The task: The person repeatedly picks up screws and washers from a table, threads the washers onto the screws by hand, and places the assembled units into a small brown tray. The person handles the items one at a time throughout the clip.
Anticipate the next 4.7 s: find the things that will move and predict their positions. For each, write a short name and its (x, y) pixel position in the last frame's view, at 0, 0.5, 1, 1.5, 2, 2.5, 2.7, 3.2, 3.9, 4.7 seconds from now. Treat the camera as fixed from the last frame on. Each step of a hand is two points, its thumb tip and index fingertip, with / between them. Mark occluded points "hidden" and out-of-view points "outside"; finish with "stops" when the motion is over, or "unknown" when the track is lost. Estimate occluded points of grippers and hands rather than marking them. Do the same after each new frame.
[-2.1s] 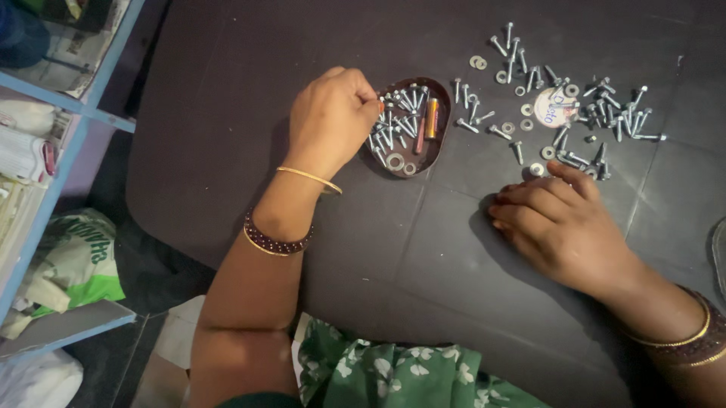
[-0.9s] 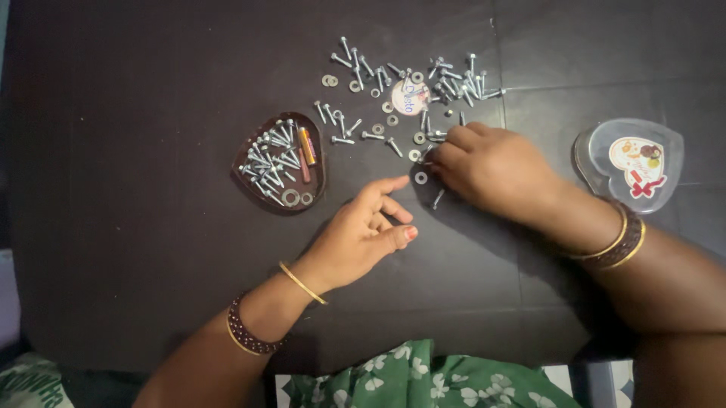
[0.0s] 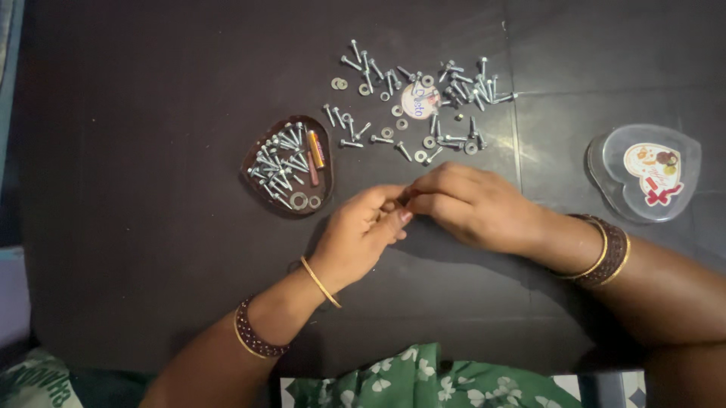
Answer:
silver screw: (406, 202) (401, 205) (402, 202) (390, 210) (274, 162) (287, 166) (290, 168) hidden hidden hidden
silver screw: (455, 138) (455, 138) (455, 138) (455, 138) (455, 138) (455, 138) (455, 138) hidden hidden (404, 206)
left hand: (403, 217)/(408, 195) (406, 219)/(404, 216) (405, 219)/(403, 196) (395, 216)/(393, 195) (283, 161)/(270, 154) (289, 169)/(279, 169) (290, 171)/(279, 168) (285, 163)/(276, 165) (406, 234)/(404, 196) (388, 218)/(394, 197)
right hand: (429, 215)/(413, 204) (415, 215)/(403, 196) (423, 212)/(413, 193) (422, 212)/(407, 179) (418, 211)/(404, 190) (414, 223)/(394, 202) (414, 224)/(392, 202) (436, 166)/(428, 149) (442, 177)/(431, 163) (425, 208)/(421, 197)

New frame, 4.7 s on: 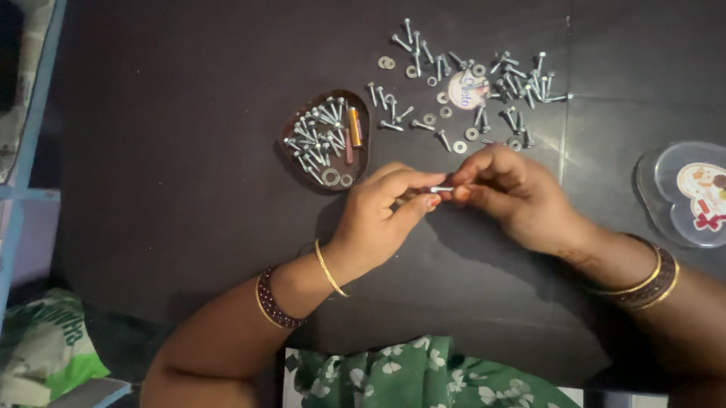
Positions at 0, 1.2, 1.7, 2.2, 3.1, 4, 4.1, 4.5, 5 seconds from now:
silver screw: (441, 189) (336, 113) (335, 128) hidden hidden hidden hidden hidden hidden
silver screw: (444, 139) (444, 139) (444, 139) (444, 139) (444, 139) (444, 179) (445, 178) (436, 185) (309, 104)
left hand: (429, 197)/(439, 176) (323, 122)/(321, 102) (329, 127)/(330, 127) (314, 122)/(317, 115) (440, 212)/(437, 157) (433, 197)/(438, 164) (435, 197)/(441, 170) (437, 197)/(432, 178) (313, 110)/(301, 97)
right hand: (466, 192)/(464, 181) (443, 227)/(427, 198) (441, 230)/(423, 204) (475, 191)/(465, 183) (447, 155)/(446, 115) (459, 185)/(450, 153) (462, 185)/(452, 146) (459, 191)/(449, 146) (469, 176)/(464, 162)

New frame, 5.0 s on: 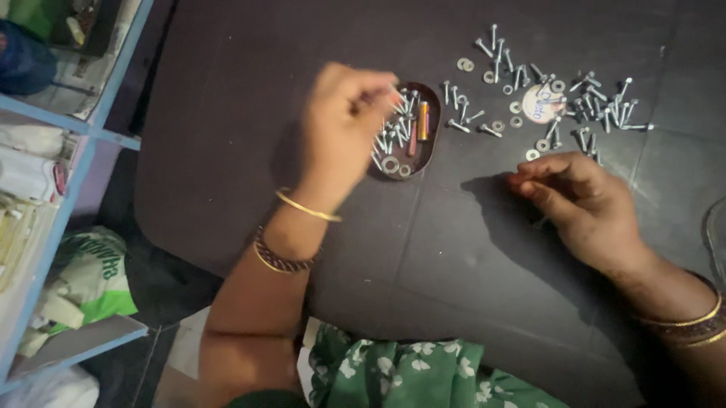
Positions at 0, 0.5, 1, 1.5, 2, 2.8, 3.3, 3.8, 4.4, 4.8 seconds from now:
silver screw: (394, 91) (368, 97) (375, 100) hidden hidden hidden hidden hidden hidden hidden
silver screw: (540, 222) (540, 222) (540, 222) (540, 222) (540, 222) (520, 198) (509, 204) (505, 205) (503, 208) (397, 94)
left hand: (397, 97)/(389, 82) (367, 93)/(359, 88) (369, 101)/(366, 97) (366, 97)/(363, 95) (443, 155)/(449, 138) (500, 210)/(517, 189) (504, 209)/(511, 192) (501, 208)/(517, 185) (500, 210)/(510, 195) (388, 92)/(380, 83)
right hand: (531, 190)/(529, 175) (516, 198)/(511, 188) (514, 201)/(509, 191) (511, 204)/(507, 196) (660, 149)/(657, 133) (525, 201)/(516, 198) (522, 211)/(506, 209) (515, 214)/(501, 216) (510, 220)/(500, 213) (509, 217)/(491, 199)

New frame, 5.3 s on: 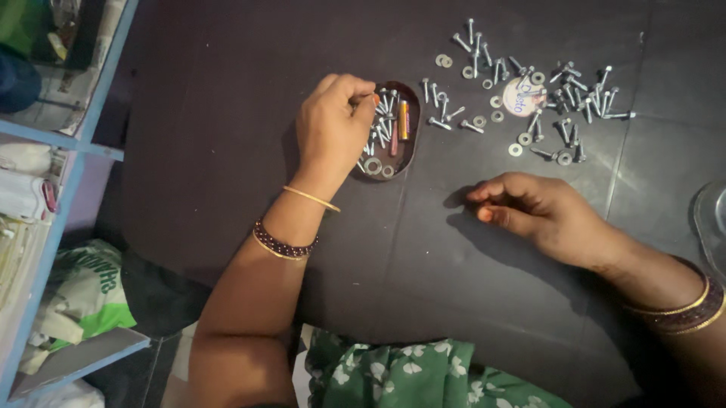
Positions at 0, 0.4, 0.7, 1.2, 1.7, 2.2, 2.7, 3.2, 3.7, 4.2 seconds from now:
silver screw: (543, 153) (543, 153) (543, 153) (543, 153) (543, 153) (505, 171) (501, 186) (491, 192) (495, 187) (492, 192)
left hand: (373, 95)/(369, 90) (377, 96)/(374, 93) (370, 87)/(372, 81) (491, 213)/(505, 165) (481, 210)/(496, 169) (482, 197)/(501, 172) (485, 201)/(499, 178) (489, 202)/(489, 179) (485, 191)/(485, 177) (486, 199)/(493, 181)
right hand: (491, 216)/(473, 199) (491, 217)/(474, 200) (492, 217)/(475, 200) (497, 229)/(491, 212) (582, 159)/(573, 143) (525, 185)/(533, 171) (511, 193)/(508, 175) (520, 183)/(508, 183) (525, 181)/(503, 186) (509, 196)/(503, 207)

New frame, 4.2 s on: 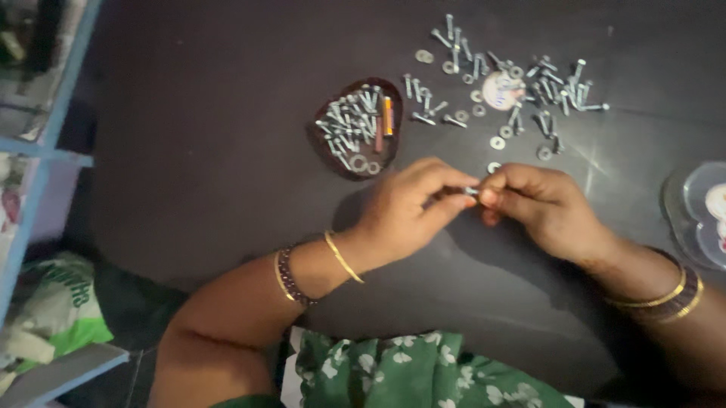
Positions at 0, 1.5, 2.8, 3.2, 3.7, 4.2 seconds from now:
silver screw: (472, 192) (349, 113) hidden hidden hidden hidden
left hand: (466, 201)/(472, 182) (350, 120)/(343, 119) (346, 143)/(341, 135) (346, 140)/(348, 124) (480, 232)/(487, 196) (473, 229)/(478, 199)
right hand: (489, 195)/(483, 206) (484, 208)/(473, 195) (477, 216)/(469, 201) (482, 215)/(469, 196) (590, 126)/(575, 100) (535, 153)/(521, 135)

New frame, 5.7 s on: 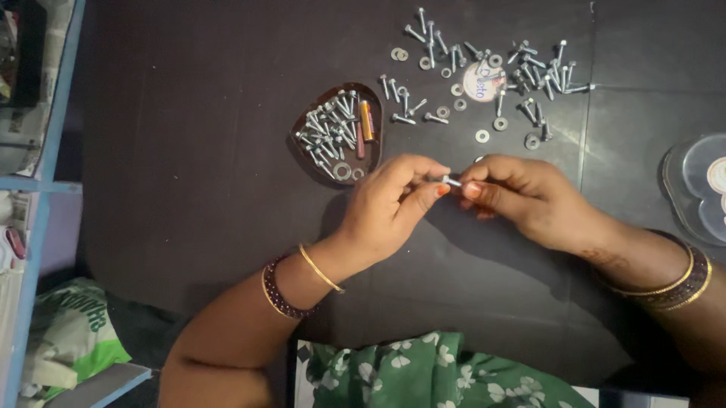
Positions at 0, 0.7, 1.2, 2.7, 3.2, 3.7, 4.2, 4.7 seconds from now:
silver screw: (453, 182) (456, 191) (466, 182) (359, 124) hidden hidden hidden hidden
silver screw: (546, 131) (546, 131) (546, 131) (546, 131) (546, 131) (546, 131) (546, 136) (489, 152)
left hand: (438, 189)/(437, 171) (452, 202)/(447, 188) (449, 194)/(458, 177) (349, 127)/(354, 111) (354, 119)/(352, 112) (460, 215)/(471, 185) (458, 222)/(470, 197) (450, 223)/(465, 179)
right hand: (476, 191)/(461, 190) (471, 208)/(471, 207) (476, 200)/(472, 202) (459, 219)/(452, 206) (458, 223)/(455, 211) (618, 122)/(615, 116) (565, 147)/(554, 129) (510, 167)/(506, 149)

